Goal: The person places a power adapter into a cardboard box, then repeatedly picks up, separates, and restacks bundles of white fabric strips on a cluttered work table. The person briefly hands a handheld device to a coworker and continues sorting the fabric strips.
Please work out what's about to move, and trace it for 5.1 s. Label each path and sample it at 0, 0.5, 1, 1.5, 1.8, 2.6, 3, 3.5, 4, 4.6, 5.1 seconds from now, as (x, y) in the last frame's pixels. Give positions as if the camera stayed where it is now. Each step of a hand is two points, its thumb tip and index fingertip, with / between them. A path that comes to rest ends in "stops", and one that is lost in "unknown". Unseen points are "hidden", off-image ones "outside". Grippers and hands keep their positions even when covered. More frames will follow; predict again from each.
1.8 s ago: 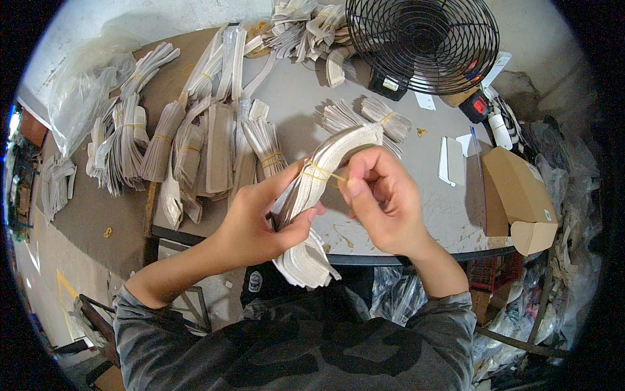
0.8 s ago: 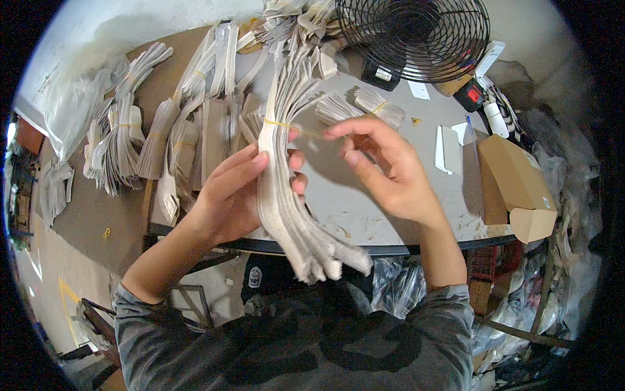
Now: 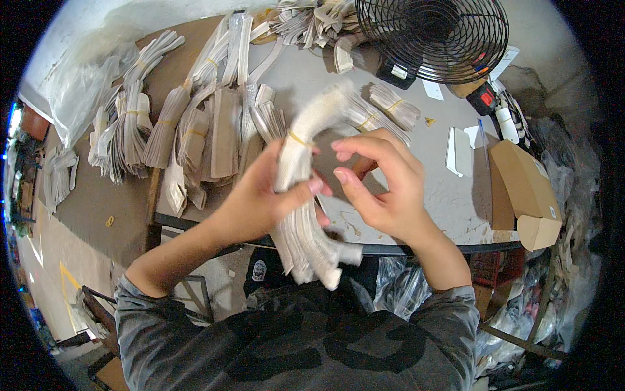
bunch of curved white fabric strips: (295, 181) (311, 191) (292, 179) (272, 168) (234, 140) (299, 183) (289, 175) (299, 187) (311, 186) (314, 191) (314, 196)
yellow rubber band: (299, 139) (314, 172) (336, 134) hidden hidden hidden hidden hidden hidden hidden hidden
long banded bundle of fabric strips: (270, 127) (270, 127) (270, 127) (270, 127) (270, 127) (341, 170) (408, 154) (413, 149) stops
left hand: (320, 180)/(316, 149) (321, 207)/(311, 172) (318, 193)/(318, 169) (302, 177)/(301, 159) (250, 120)/(250, 126) (312, 165)/(316, 154) (296, 150)/(307, 149) (308, 173)/(321, 165) (310, 173)/(309, 155) (318, 187)/(317, 163) (318, 189)/(320, 175)
right hand: (332, 171)/(338, 153) (334, 180)/(338, 169) (407, 115)/(415, 112) (442, 144)/(444, 144) (358, 137)/(369, 116) (337, 159)/(354, 104) (401, 157)/(413, 109) (333, 165)/(334, 161) (335, 162)/(329, 154) (322, 165)/(322, 156) (324, 170)/(328, 146)

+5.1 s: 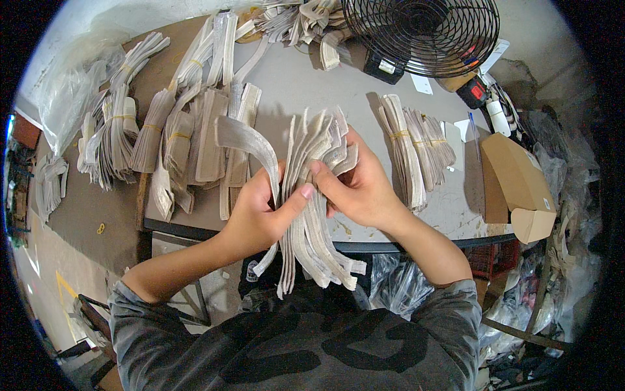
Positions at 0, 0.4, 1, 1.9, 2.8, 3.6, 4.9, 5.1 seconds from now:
bunch of curved white fabric strips: (303, 195) (294, 194) (292, 190) (291, 191) (292, 191) (288, 193) (277, 191) (262, 182)
curved silvery fabric strip: hidden hidden hidden hidden hidden hidden (333, 190) (356, 184)
curved silvery fabric strip: hidden hidden hidden hidden hidden hidden (319, 194) (338, 193)
left hand: (307, 189)/(308, 174) (293, 177)/(308, 178) (291, 168)/(298, 160) (298, 175)/(296, 157) (298, 176)/(298, 158) (289, 170)/(293, 158) (287, 164)/(288, 155) (282, 157)/(285, 153)
right hand: (311, 168)/(315, 144) (316, 168)/(318, 142) (326, 154)/(321, 134) (325, 156)/(320, 132) (332, 145)/(321, 125) (332, 147)/(323, 131) (348, 158)/(332, 140) (373, 132)/(357, 129)

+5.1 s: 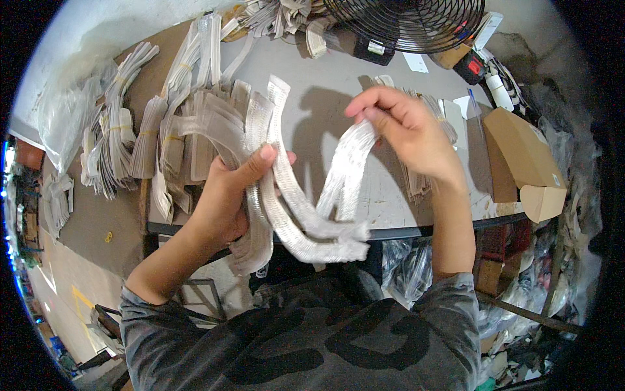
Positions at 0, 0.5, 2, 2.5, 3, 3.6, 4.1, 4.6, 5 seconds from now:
bunch of curved white fabric strips: (256, 176) (241, 163) (290, 205) (293, 206) (293, 206) (284, 194) (274, 194) (287, 208) (282, 213)
curved silvery fabric strip: (353, 171) (351, 178) (352, 168) (359, 156) (377, 170) (362, 172) stops
curved silvery fabric strip: (334, 181) (347, 166) (347, 166) (347, 166) (347, 166) (344, 159) (341, 173) stops
left hand: (272, 150)/(278, 146) (265, 135)/(268, 124) (289, 219)/(304, 184) (290, 221)/(305, 187) (289, 221)/(305, 187) (278, 207)/(279, 176) (281, 208)/(278, 177) (297, 183)/(316, 200) (306, 192)/(321, 205)
right hand: (365, 115)/(348, 114) (359, 101)/(346, 83) (354, 153)/(365, 154) (363, 145)/(370, 145) (374, 146)/(384, 144) (355, 175)/(367, 168) (364, 187)/(379, 176) (330, 185)/(338, 184) (324, 187)/(323, 134)

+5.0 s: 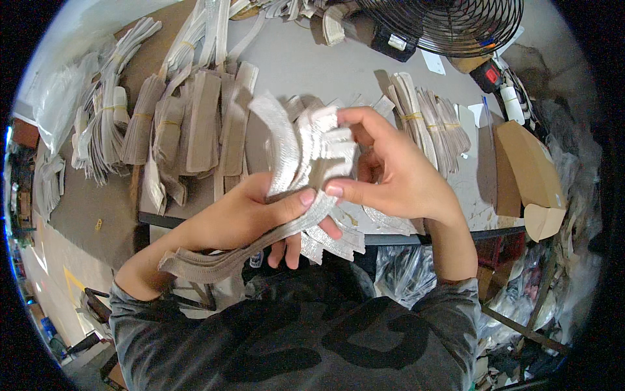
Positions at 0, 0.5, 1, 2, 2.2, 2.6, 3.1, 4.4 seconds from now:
bunch of curved white fabric strips: (285, 213) (259, 287) (340, 215) (287, 197) (282, 200) (284, 220) (295, 230) (285, 226)
left hand: (314, 193)/(327, 205) (330, 291)/(308, 284) (227, 134)/(314, 148) (282, 219)/(305, 161) (270, 204)/(293, 180) (280, 232)/(297, 205) (290, 244)/(307, 218) (284, 231)/(293, 189)
right hand: (333, 187)/(335, 128) (321, 306)/(311, 238) (347, 257)/(336, 247) (288, 269)/(281, 244) (290, 273)/(294, 256) (313, 211)/(332, 210) (347, 202)/(372, 182) (366, 198)/(372, 183)

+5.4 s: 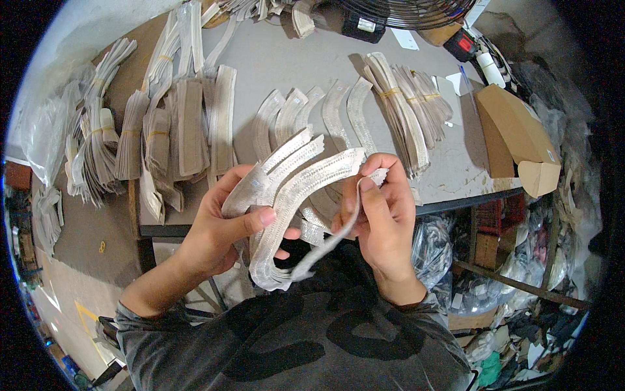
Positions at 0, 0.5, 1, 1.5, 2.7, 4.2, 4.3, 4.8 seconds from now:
bunch of curved white fabric strips: (281, 200) (277, 203) (249, 188) (251, 188) (271, 195) stops
left hand: (269, 213)/(270, 172) (275, 216)/(275, 172) (249, 177)/(251, 155) (254, 184)/(259, 156) (263, 193)/(275, 177) (257, 193)/(270, 171) (256, 195)/(271, 174) (247, 187)/(269, 175)
right hand: (362, 174)/(360, 167) (352, 172)/(345, 165) (332, 92)/(330, 97) (298, 114)/(307, 104) (327, 179)/(333, 168) (313, 179)/(319, 167) (311, 182)/(315, 167) (313, 177)/(312, 160)

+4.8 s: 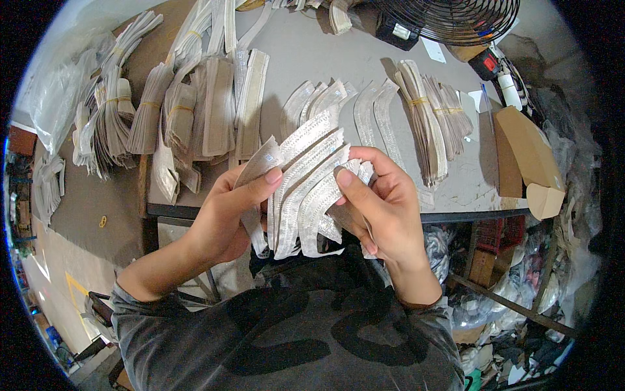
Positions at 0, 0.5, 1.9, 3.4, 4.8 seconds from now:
bunch of curved white fabric strips: (296, 186) (290, 182) (258, 163) (305, 184) (289, 193)
left hand: (273, 175)/(292, 166) (278, 165)/(301, 165) (262, 139)/(277, 121) (298, 208)/(296, 172) (296, 188)/(304, 159)
right hand: (342, 173)/(340, 156) (353, 175)/(349, 155) (459, 181)/(446, 161) (343, 174)/(343, 150) (397, 139)/(402, 153)

